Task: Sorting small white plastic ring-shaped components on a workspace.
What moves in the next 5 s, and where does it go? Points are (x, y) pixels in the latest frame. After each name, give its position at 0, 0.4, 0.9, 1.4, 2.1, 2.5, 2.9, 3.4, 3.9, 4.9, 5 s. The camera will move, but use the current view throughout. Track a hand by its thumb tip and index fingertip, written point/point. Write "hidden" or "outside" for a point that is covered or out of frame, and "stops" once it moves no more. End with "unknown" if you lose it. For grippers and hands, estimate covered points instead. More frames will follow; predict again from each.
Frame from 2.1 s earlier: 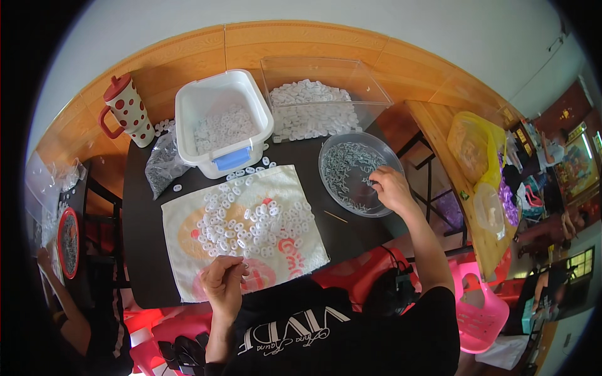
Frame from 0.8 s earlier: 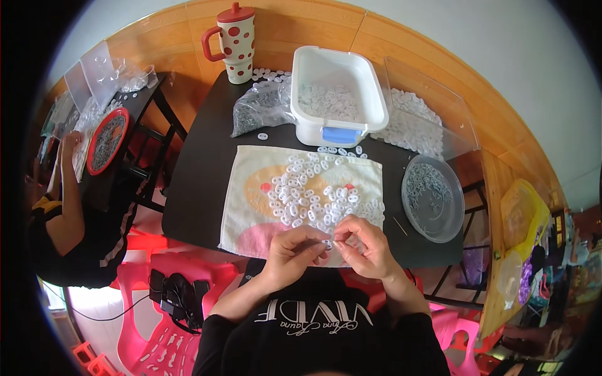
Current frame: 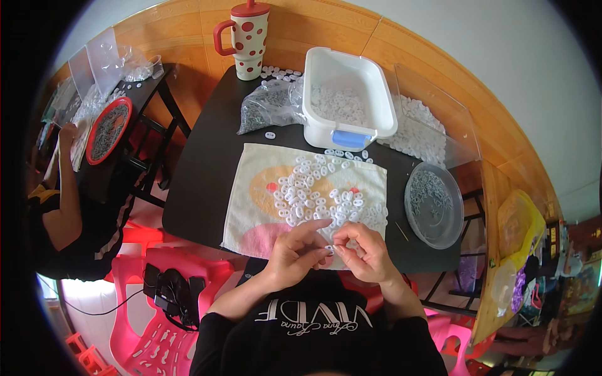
white oval plastic base piece: (329, 249) (328, 250) (320, 243) (321, 246) (301, 231) (306, 233) (321, 241) stops
white oval plastic cap piece: hidden hidden hidden hidden hidden hidden (338, 233) (335, 236) (335, 236) (325, 240) (325, 241)
left hand: (324, 252)/(329, 220) (322, 253)/(331, 226) (315, 248)/(319, 227) (316, 249)/(320, 233) (296, 234)/(299, 226) (301, 236)/(304, 228) (314, 244)/(319, 235) (318, 247)/(323, 236) stops
right hand: (338, 247)/(336, 238) (336, 247)/(332, 241) (346, 242)/(344, 232) (328, 242)/(325, 234) (336, 238)/(331, 229) (337, 244)/(331, 235) (337, 237)/(331, 230) (340, 237)/(336, 229) (340, 236)/(334, 231) (331, 240)/(327, 236) (331, 241)/(326, 236)

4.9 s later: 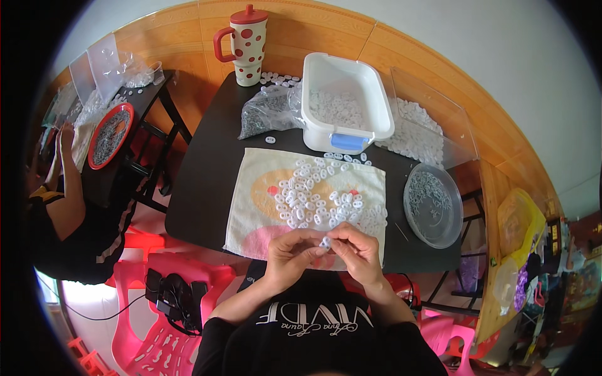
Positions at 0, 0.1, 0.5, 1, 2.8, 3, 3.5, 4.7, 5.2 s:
white oval plastic base piece: (324, 245) (324, 246) hidden hidden hidden hidden (421, 148) hidden hidden
white oval plastic cap piece: (326, 242) (326, 242) hidden hidden hidden hidden (421, 147) hidden hidden
left hand: (321, 249)/(322, 235) (323, 251)/(322, 235) (313, 246)/(322, 229) (310, 246)/(318, 236) (301, 258)/(314, 247) (302, 259)/(313, 251) (308, 249)/(313, 240) (302, 247)/(307, 240) (310, 243)/(313, 236)
right hand: (332, 241)/(328, 237) (332, 243)/(327, 237) (332, 245)/(325, 237) (333, 248)/(323, 241) (327, 259)/(327, 257) (327, 265)/(326, 261) (427, 156)/(427, 157) (371, 234)/(370, 231) (366, 232)/(361, 223)

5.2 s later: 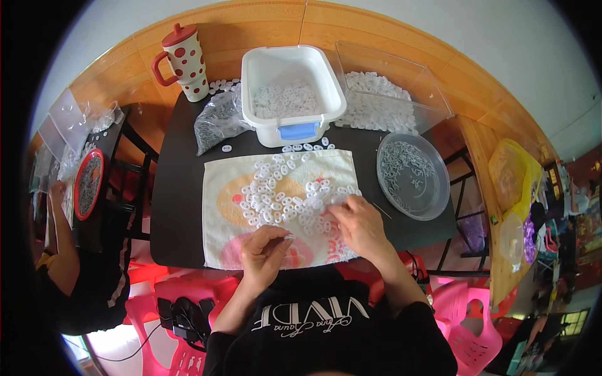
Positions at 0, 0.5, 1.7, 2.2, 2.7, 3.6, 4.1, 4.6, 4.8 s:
white oval plastic base piece: (289, 237) (282, 237) (272, 232) hidden hidden (304, 229) stops
left hand: (286, 242)/(287, 235) (279, 241)/(278, 234) (273, 238)/(270, 226) (289, 242)/(293, 238) (287, 242)/(291, 237) (286, 231)/(291, 229) stops
right hand: (343, 218)/(336, 211) (343, 215)/(337, 210) (319, 231)/(315, 228) (431, 181)/(431, 180) (426, 182)/(424, 181) (306, 234)/(304, 229) stops

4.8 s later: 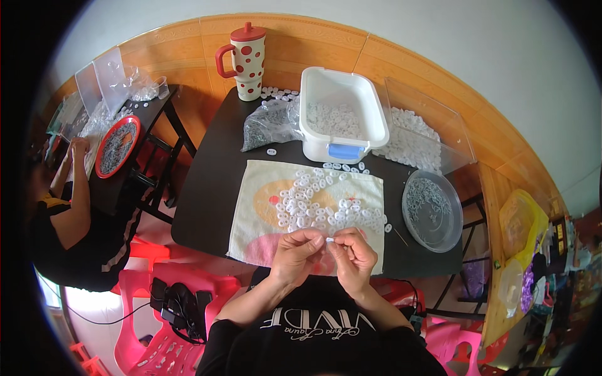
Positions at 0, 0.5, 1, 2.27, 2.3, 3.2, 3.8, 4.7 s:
left hand: (317, 240)/(321, 236) (326, 245)/(329, 244) (328, 244)/(332, 229) (323, 247)/(329, 239) (324, 246)/(329, 240) (325, 245)/(328, 245) (328, 247)/(331, 248) (307, 246)/(312, 235)
right hand: (330, 243)/(334, 241) (334, 245)/(339, 245) (339, 243)/(340, 241) (339, 255)/(339, 248) (338, 255)/(337, 248) (338, 247)/(341, 248) (337, 250)/(340, 251) (344, 247)/(346, 248)

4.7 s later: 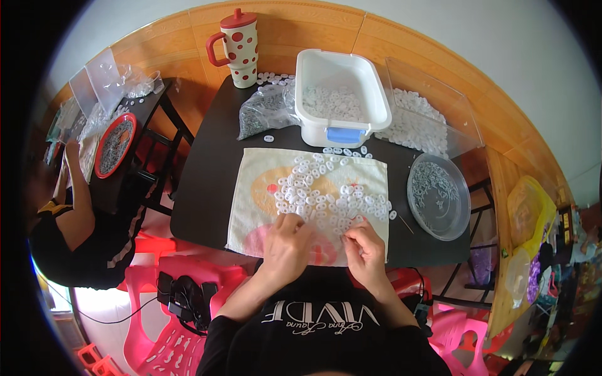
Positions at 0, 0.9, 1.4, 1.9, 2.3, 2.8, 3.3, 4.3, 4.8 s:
white oval plastic base piece: hidden (345, 236) (335, 236) (335, 236) (336, 235) (334, 234) hidden hidden (444, 109)
white oval plastic cap piece: hidden hidden (324, 224) (325, 225) (330, 229) (328, 230) hidden hidden (444, 107)
left hand: (307, 236)/(313, 225) (314, 237)/(322, 229) (315, 230)/(320, 219) (319, 233)/(322, 221) (327, 237)/(330, 224) (326, 240)/(330, 227) (317, 247)/(332, 228) (307, 253)/(315, 250) (317, 250)/(322, 239)
right hand: (346, 236)/(348, 237) (348, 238)/(348, 239) (339, 236)/(340, 239) (341, 235)/(341, 239) (338, 235)/(338, 238) (337, 235)/(338, 237) (338, 247)/(335, 244) (330, 263)/(330, 257) (449, 115)/(448, 116)

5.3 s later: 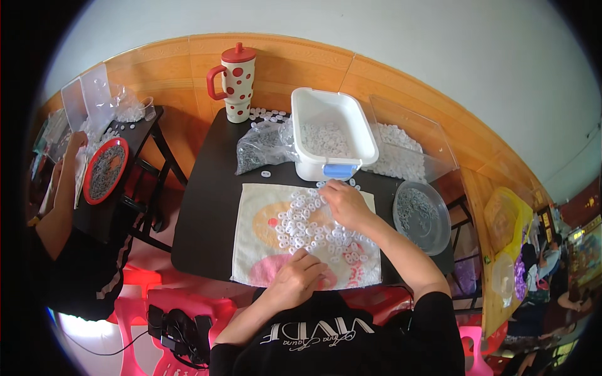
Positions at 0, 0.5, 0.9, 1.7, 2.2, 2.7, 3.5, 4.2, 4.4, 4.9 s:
white oval plastic base piece: hidden (319, 211) (318, 260) hidden hidden hidden (326, 262) stops
left hand: (319, 279)/(325, 267) (318, 278)/(324, 268) (315, 263)/(317, 255) (317, 268)/(320, 262) (317, 268)/(319, 264) (316, 266)/(320, 259) (321, 266)/(323, 256) stops
right hand: (329, 204)/(320, 198) (324, 216)/(321, 212) (325, 274)/(324, 267) (428, 224)/(428, 223) (426, 231)/(424, 229) (428, 228)/(422, 223) (333, 255)/(334, 251) (331, 257)/(332, 253) (330, 258)/(330, 256) (338, 254)/(337, 248)

